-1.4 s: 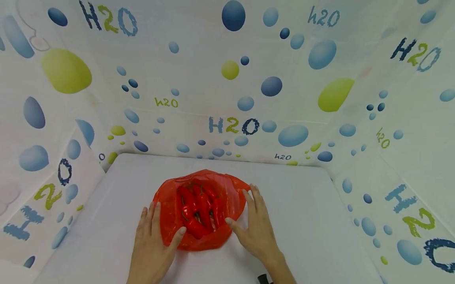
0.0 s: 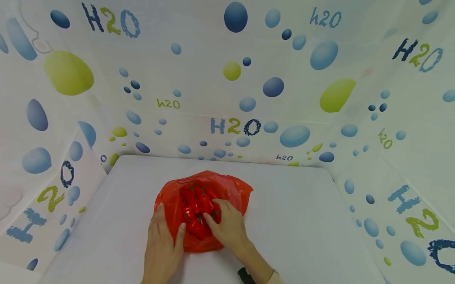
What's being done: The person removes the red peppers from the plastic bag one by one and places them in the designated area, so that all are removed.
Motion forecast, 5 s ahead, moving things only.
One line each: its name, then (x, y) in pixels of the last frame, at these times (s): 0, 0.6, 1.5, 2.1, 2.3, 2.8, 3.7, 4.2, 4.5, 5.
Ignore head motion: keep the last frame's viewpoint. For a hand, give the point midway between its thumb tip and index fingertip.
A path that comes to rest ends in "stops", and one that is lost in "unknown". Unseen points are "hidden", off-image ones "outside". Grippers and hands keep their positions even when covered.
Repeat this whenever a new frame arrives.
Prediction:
red chili pepper: (205, 207) (205, 206) (205, 205) (205, 206) (206, 205) (207, 205) (212, 200) (217, 195) (222, 194) (231, 189)
left hand: (167, 215) (167, 215) (164, 227) (164, 230) (164, 229) stops
right hand: (203, 208) (201, 210) (202, 213) (202, 213) (203, 211) (204, 210) (208, 206) (213, 203) (217, 200) (225, 194)

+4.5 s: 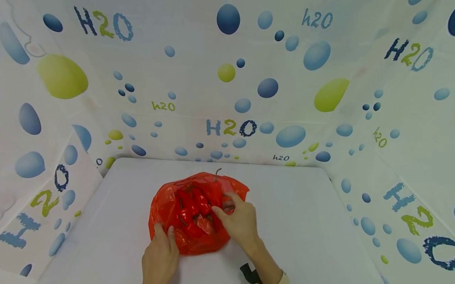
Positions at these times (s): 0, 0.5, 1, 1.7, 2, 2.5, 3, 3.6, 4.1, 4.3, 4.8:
red chili pepper: (217, 195) (227, 191) (239, 188) (250, 185) (253, 185) (257, 186) (259, 186) (259, 187) (258, 186) (256, 186) (250, 185)
right hand: (212, 201) (221, 195) (233, 190) (245, 187) (248, 186) stops

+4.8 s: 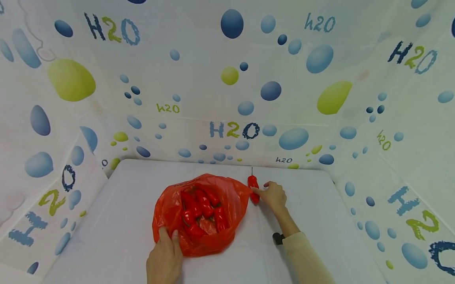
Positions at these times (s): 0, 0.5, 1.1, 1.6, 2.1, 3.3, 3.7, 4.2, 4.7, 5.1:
red chili pepper: (196, 231) (196, 231) (196, 231) (196, 231) (196, 231) (198, 232) (199, 234) (202, 231) (206, 221) (208, 211)
right hand: (254, 189) (256, 190) (258, 182) (247, 177) (227, 191) (198, 235) (199, 241) (199, 234) (201, 224) (205, 216)

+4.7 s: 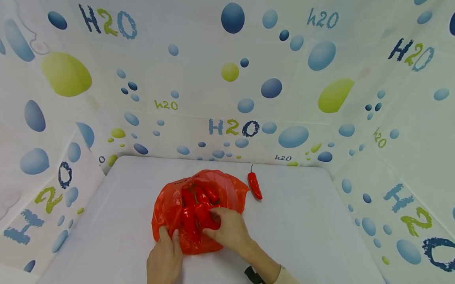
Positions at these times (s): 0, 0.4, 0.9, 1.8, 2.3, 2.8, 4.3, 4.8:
red chili pepper: (205, 219) (208, 208) (218, 200) (240, 193) (255, 190) (258, 191) (259, 195) (259, 196)
left hand: (168, 233) (167, 232) (166, 235) (161, 239) stops
right hand: (201, 221) (204, 213) (214, 203) (238, 193) (251, 189) (255, 190) (257, 194) (258, 194)

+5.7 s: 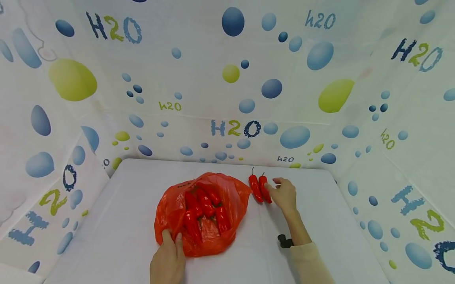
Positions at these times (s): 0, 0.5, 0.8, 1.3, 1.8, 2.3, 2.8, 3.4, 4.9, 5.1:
right hand: (264, 182) (260, 178) (251, 180) (235, 188) (215, 204) (198, 222) (192, 231) stops

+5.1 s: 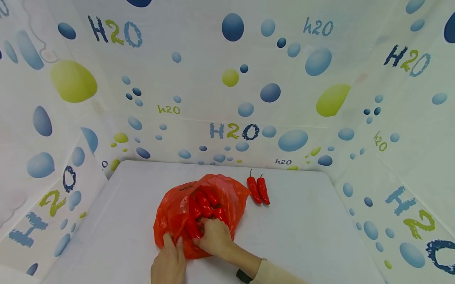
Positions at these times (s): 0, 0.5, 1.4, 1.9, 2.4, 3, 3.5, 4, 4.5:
red chili pepper: (193, 229) (194, 228) (199, 217) (202, 216) (205, 211) (212, 204) (224, 196) (241, 188) (255, 182)
right hand: (190, 235) (190, 234) (197, 226) (199, 224) (203, 219) (210, 214) (222, 203) (237, 194) (251, 188)

